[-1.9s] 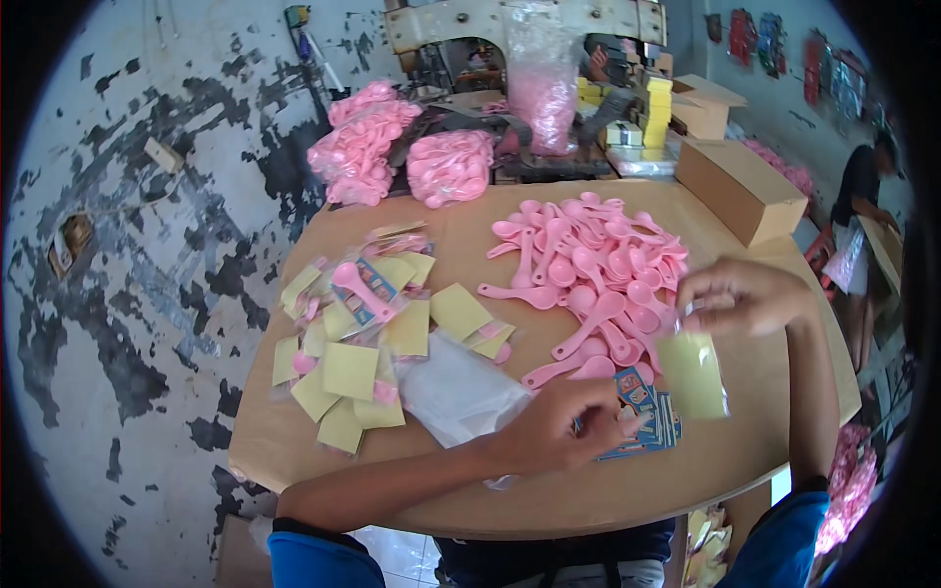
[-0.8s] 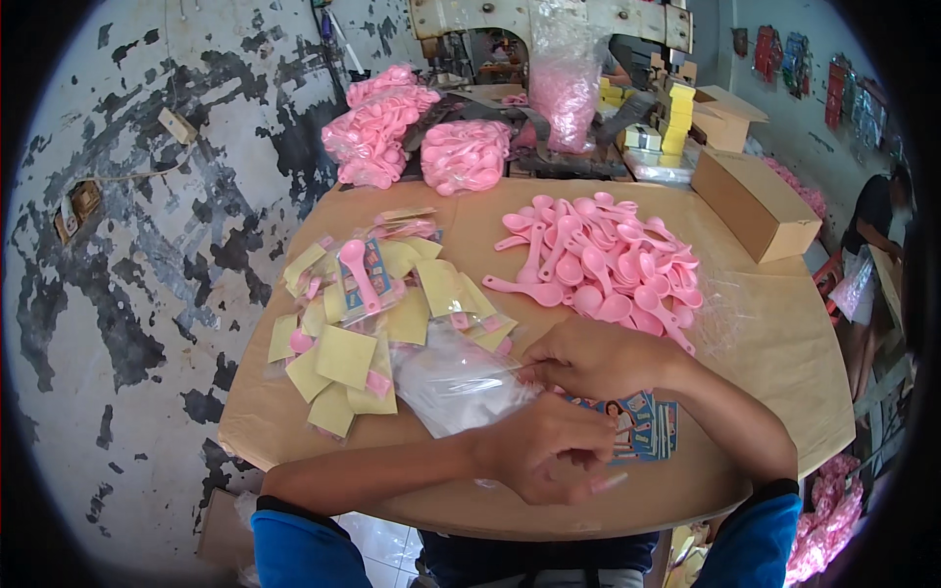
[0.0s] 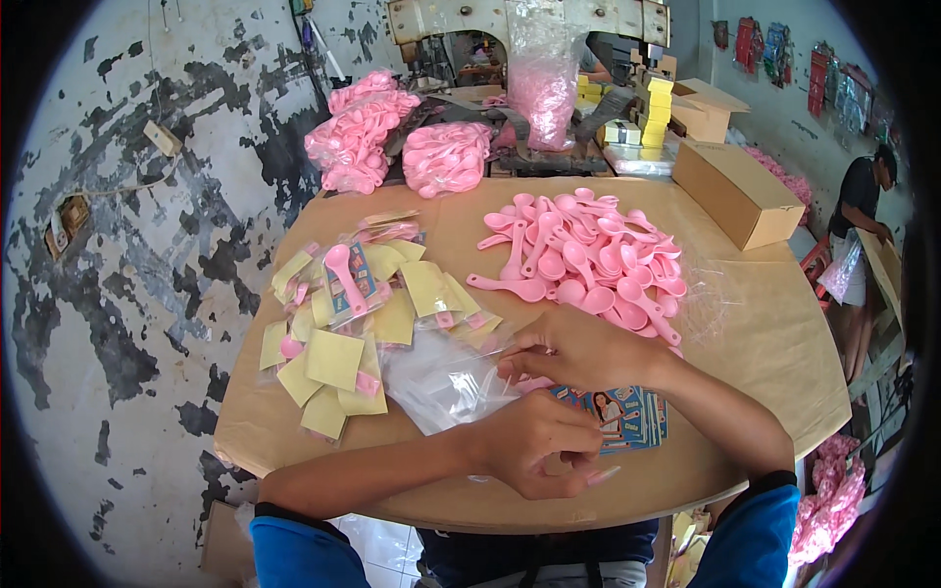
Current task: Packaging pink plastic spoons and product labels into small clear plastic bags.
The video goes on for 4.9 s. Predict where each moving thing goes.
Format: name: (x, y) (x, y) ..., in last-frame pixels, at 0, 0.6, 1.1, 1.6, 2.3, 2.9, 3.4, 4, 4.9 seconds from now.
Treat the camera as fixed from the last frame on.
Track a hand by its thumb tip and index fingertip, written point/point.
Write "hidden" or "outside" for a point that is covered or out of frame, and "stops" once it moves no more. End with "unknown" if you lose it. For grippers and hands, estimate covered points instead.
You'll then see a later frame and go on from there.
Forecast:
small clear plastic bag: (463, 375) (549, 276) (532, 318) (515, 290) (532, 286) (569, 378) (549, 345) (548, 334) (603, 364)
blue label card with yellow back: (610, 413) (610, 413) (610, 413) (614, 336) (582, 331) (566, 369) (529, 340) (530, 328) (585, 379)
pink plastic spoon: (644, 303) (644, 303) (644, 303) (644, 303) (644, 303) (644, 303) (637, 308) (622, 332) (585, 362)
left hand: (589, 468)/(568, 459) (583, 438)/(555, 439) (558, 322)/(576, 321) (547, 315)/(558, 307) (561, 330)/(571, 322) (580, 380)/(584, 317) (577, 353)/(573, 335) (549, 348)/(557, 306) (601, 406)/(611, 343)
right hand: (511, 365)/(509, 365) (580, 284)/(557, 282) (622, 365)/(619, 345) (633, 342)/(626, 336) (617, 348)/(601, 336) (592, 375)/(594, 383) (653, 315)/(657, 300) (655, 346)/(647, 334) (701, 317)/(687, 278)

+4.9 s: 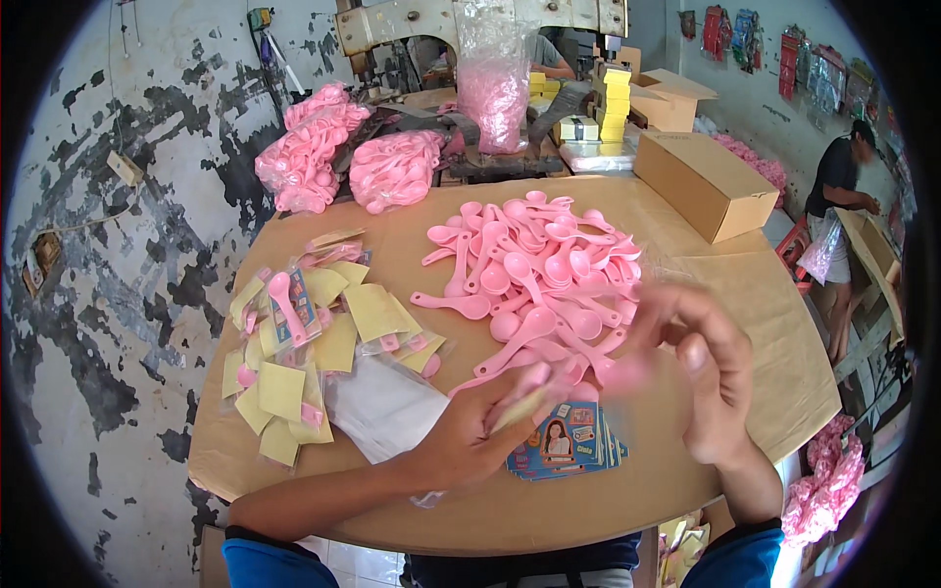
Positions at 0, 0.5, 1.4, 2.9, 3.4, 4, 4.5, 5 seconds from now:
small clear plastic bag: (547, 385) (546, 426) (550, 472) (559, 415) (556, 428) (556, 445) (557, 452) (563, 440)
blue label card with yellow back: (519, 407) (556, 460) (553, 492) (557, 449) (558, 450) (556, 452) (559, 459) (562, 448)
pink plastic spoon: (525, 385) (563, 412) (565, 440) (563, 391) (560, 396) (564, 397) (568, 403) (573, 396)
left hand: (546, 430)/(556, 362) (528, 410)/(553, 391) (537, 415)/(543, 416) (530, 383)/(551, 377) (534, 393)/(549, 379) (525, 402)/(551, 398) (523, 419)/(536, 415) (550, 438)/(531, 416)
right hand: (639, 343)/(623, 298) (585, 375)/(576, 371) (557, 403)/(553, 382) (580, 400)/(567, 379) (578, 391)/(564, 376) (603, 398)/(582, 392) (611, 399)/(589, 403) (606, 399)/(596, 381)

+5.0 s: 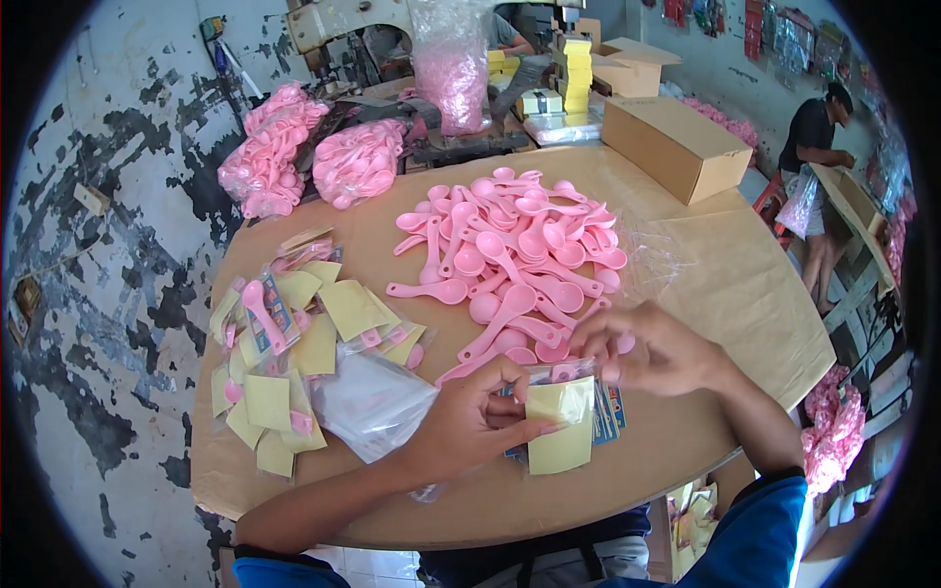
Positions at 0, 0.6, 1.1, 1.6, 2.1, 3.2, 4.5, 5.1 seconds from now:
small clear plastic bag: (559, 417) (590, 323) (353, 316) stops
blue label card with yellow back: (559, 426) (591, 332) (343, 312) stops
small clear plastic bag: hidden hidden hidden (391, 396) (501, 260) (423, 334) (522, 392) (509, 383)
blue label card with yellow back: hidden hidden (540, 433) (540, 433) (540, 433) (531, 360) (479, 390) (458, 395)
left hand: (545, 418)/(523, 397) (571, 445)/(560, 386) (567, 500)/(544, 483) (560, 511)/(537, 498) (523, 449)/(512, 437) (483, 344)/(487, 324) (512, 390)/(488, 310) (528, 412)/(509, 346)
right hand: (597, 373)/(586, 355) (584, 262)/(579, 253) (424, 404)/(452, 379) (426, 395)/(432, 383) (542, 281)/(530, 286) (574, 377)/(575, 364) (538, 400)/(527, 386) (577, 304)/(571, 278)

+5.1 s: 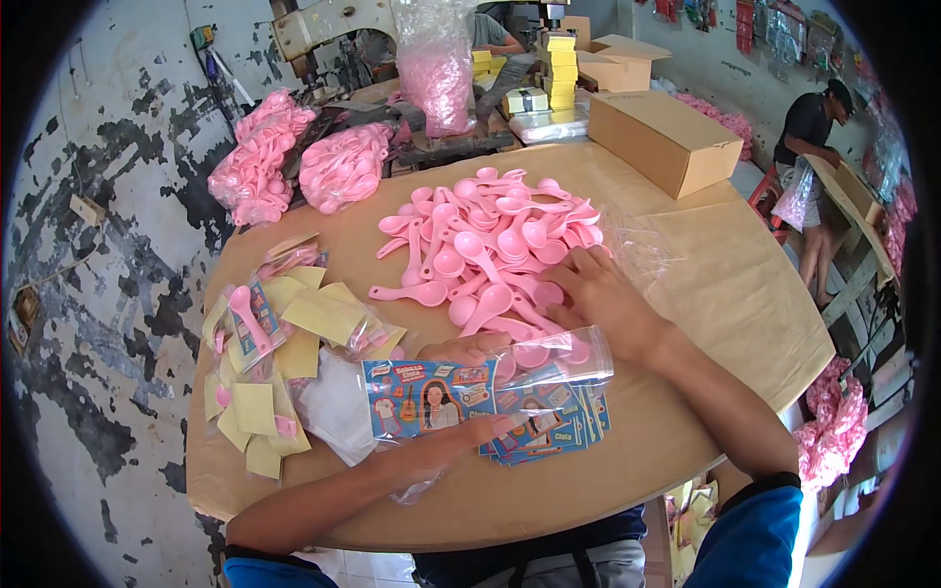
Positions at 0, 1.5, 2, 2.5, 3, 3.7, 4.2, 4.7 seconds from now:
small clear plastic bag: (482, 385) (449, 358) (613, 276) (484, 359) (520, 433) (513, 454) (515, 414) (505, 411)
blue label card with yellow back: (429, 398) (419, 365) (589, 310) (492, 402) (519, 479) (510, 479) (513, 452) (495, 447)
pink plastic spoon: hidden (527, 349) (597, 292) (481, 379) (545, 419) (538, 420) (531, 393) (531, 389)
left hand: (503, 414)/(482, 348) (456, 364)/(477, 335) (520, 420)/(473, 305) (505, 454)/(520, 362) (504, 428)/(530, 391) (496, 394)/(499, 346) (473, 356)/(491, 325) (474, 362)/(497, 348)
right hand: (556, 303)/(550, 277) (547, 371)/(523, 326) (661, 231)/(652, 228) (530, 313)/(515, 241) (521, 357)/(510, 342) (517, 373)/(509, 349) (670, 275)/(664, 268) (531, 408)/(524, 388)

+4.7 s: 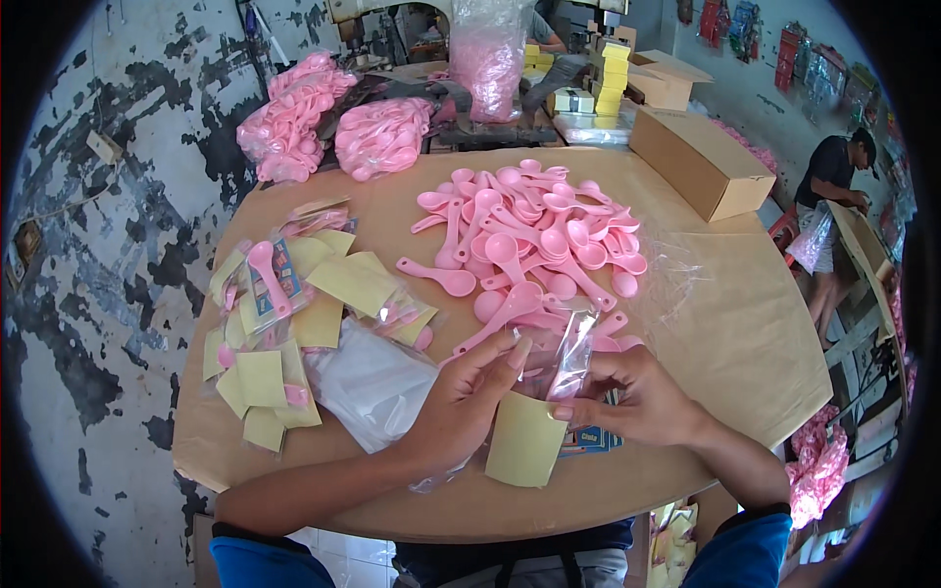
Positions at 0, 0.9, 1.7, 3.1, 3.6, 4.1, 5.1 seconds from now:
small clear plastic bag: (538, 404) (556, 413) (549, 429) (558, 394) (547, 399) (578, 391) (399, 255)
blue label card with yellow back: (526, 440) (555, 433) (546, 440) (560, 404) (547, 412) (580, 400) (393, 254)
pink plastic spoon: (563, 385) (574, 373) (585, 388) (571, 357) (567, 359) hidden hidden
left hand: (515, 351)/(535, 340) (527, 374)/(550, 352) (523, 390)/(533, 391) (547, 385)/(527, 369) (541, 386)/(522, 371) (551, 402)/(533, 377) (568, 498)/(550, 489)
right hand: (566, 405)/(559, 383) (601, 367)/(580, 348) (616, 393)/(595, 390) (603, 375)/(598, 372) (596, 395)/(596, 398) (611, 371)/(610, 370) (433, 408)/(457, 386)

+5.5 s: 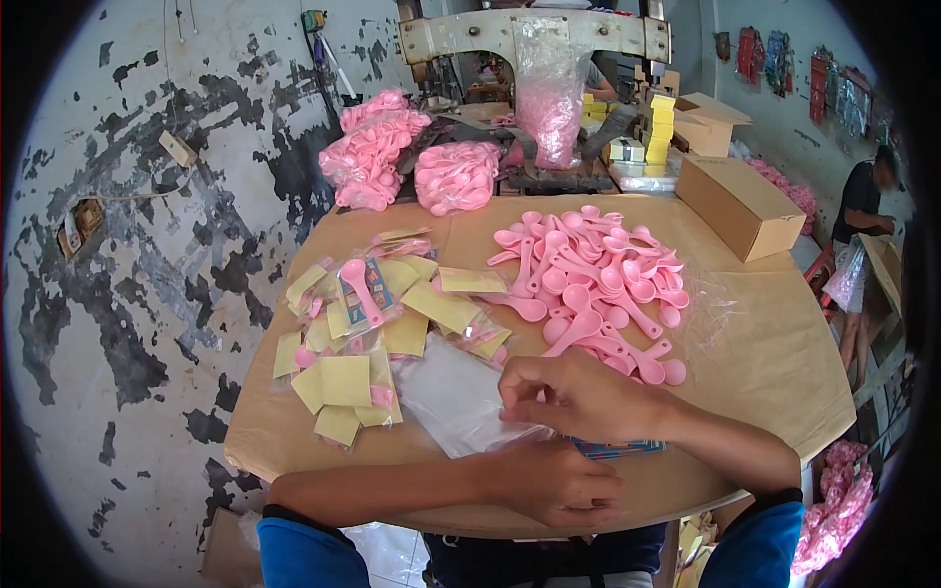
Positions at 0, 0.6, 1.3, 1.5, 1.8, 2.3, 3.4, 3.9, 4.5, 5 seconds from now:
small clear plastic bag: (470, 412) (456, 433) (594, 352) (593, 384) (554, 361) (542, 350) (582, 392) (582, 398) (558, 379) (543, 371)
blue label card with yellow back: hidden hidden (626, 415) (626, 415) (626, 415) (670, 326) (600, 375) (549, 396) (550, 376) (546, 365)
pink plastic spoon: hidden hidden hidden hidden hidden hidden hidden hidden (665, 302) (637, 347)
left hand: (612, 507)/(594, 496) (602, 527)/(583, 509) (592, 465)/(612, 426) (579, 375)/(598, 365) (574, 363)/(582, 346) (546, 349)/(565, 339) (591, 394)/(585, 351) (614, 430)/(626, 423) (582, 393)/(581, 395) (552, 368)/(546, 346)
right hand: (519, 408)/(517, 396) (519, 447)/(512, 433) (612, 353)/(596, 348) (607, 378)/(609, 367) (634, 410)/(632, 381) (665, 357)/(659, 351) (612, 394)/(596, 376) (630, 368)/(637, 369) (688, 304)/(682, 297) (675, 344)/(663, 336)

